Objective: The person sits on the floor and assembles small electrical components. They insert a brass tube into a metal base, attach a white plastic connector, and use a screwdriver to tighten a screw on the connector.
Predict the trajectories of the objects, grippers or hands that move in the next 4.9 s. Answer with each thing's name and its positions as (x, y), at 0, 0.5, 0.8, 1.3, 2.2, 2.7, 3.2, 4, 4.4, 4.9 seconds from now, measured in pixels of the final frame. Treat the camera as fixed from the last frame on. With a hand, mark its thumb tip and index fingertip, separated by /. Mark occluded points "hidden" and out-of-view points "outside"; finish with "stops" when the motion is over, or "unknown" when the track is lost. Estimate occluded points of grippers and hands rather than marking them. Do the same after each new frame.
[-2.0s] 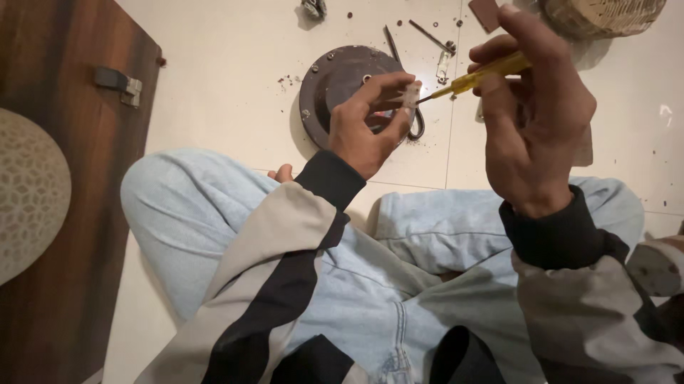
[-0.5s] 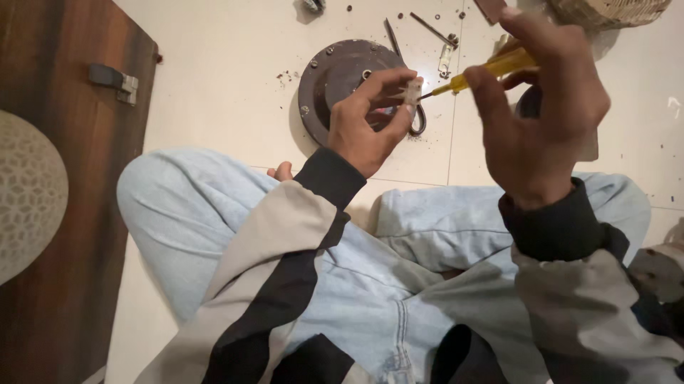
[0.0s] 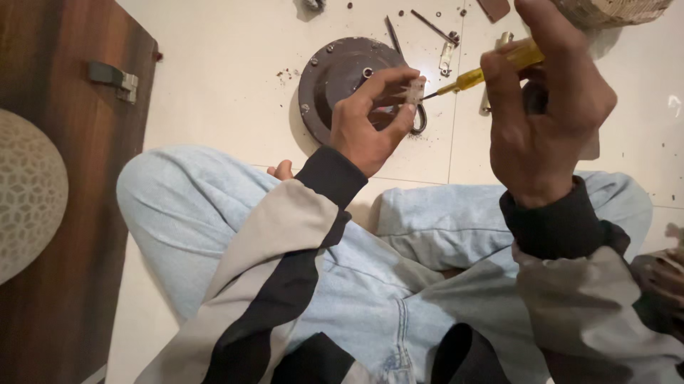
right hand: (500, 69)/(528, 14) (509, 70)/(531, 23) (511, 69)/(532, 24) (504, 72)/(526, 33) (511, 72)/(532, 30) (505, 76)/(533, 37) (509, 78)/(538, 27) (517, 68)/(532, 25) (510, 69)/(529, 23) (510, 73)/(539, 27)

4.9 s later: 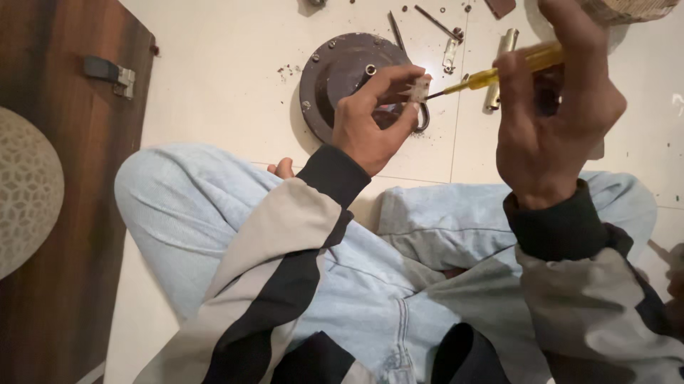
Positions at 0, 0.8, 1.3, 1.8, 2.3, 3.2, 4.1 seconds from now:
yellow-handled screwdriver: (496, 75) (497, 67) (496, 68) (495, 77) (495, 94) (487, 100) (486, 98)
left hand: (415, 106)/(419, 70) (412, 102)/(419, 64) (425, 106)/(426, 58) (419, 98)/(406, 71) (422, 101)/(420, 79) stops
right hand: (515, 72)/(546, 25) (519, 69)/(552, 18) (518, 81)/(554, 24) (513, 90)/(558, 37) (495, 92)/(530, 54) (474, 92)/(503, 65) (470, 89)/(495, 74)

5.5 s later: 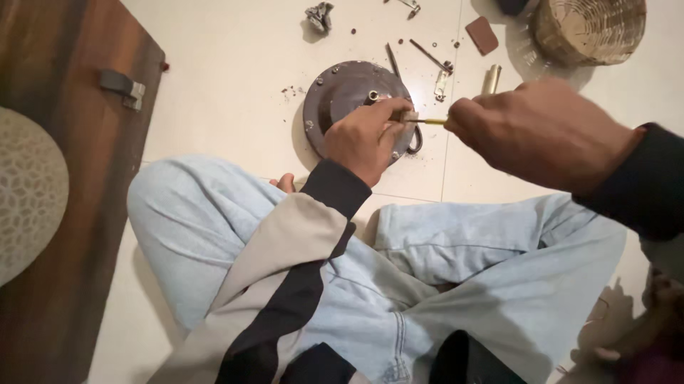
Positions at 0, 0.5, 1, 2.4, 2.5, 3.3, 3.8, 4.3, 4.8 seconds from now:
yellow-handled screwdriver: (453, 124) (450, 131) (452, 131) (459, 137) (458, 135) (439, 111) (437, 111) (435, 115) (444, 118)
left hand: (403, 126)/(408, 108) (404, 129)/(409, 114) (409, 132)/(411, 115) (414, 133)/(414, 119) (413, 132)/(413, 116) (420, 125)/(417, 107) (419, 126)/(418, 106) (416, 130)/(418, 113) (409, 130)/(418, 115)
right hand: (462, 139)/(478, 123) (452, 148)/(460, 133) (451, 149)/(457, 130) (443, 148)/(457, 130) (448, 144)/(460, 124) (425, 123)/(433, 109) (429, 122)/(437, 108) (428, 122)/(425, 126) (436, 118)/(431, 122)

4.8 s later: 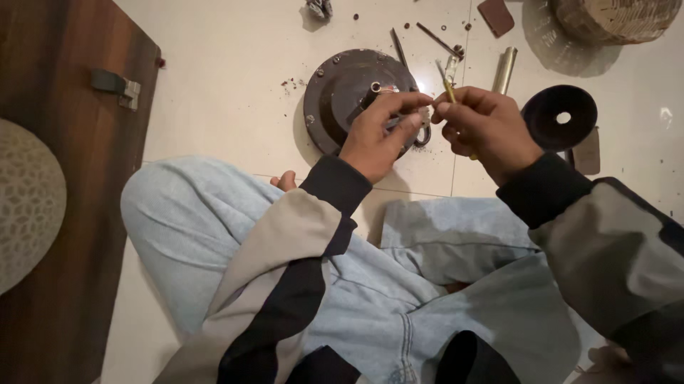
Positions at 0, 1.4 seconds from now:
yellow-handled screwdriver: (454, 107) (445, 155)
right hand: (445, 107)/(440, 111) (500, 88)/(489, 85)

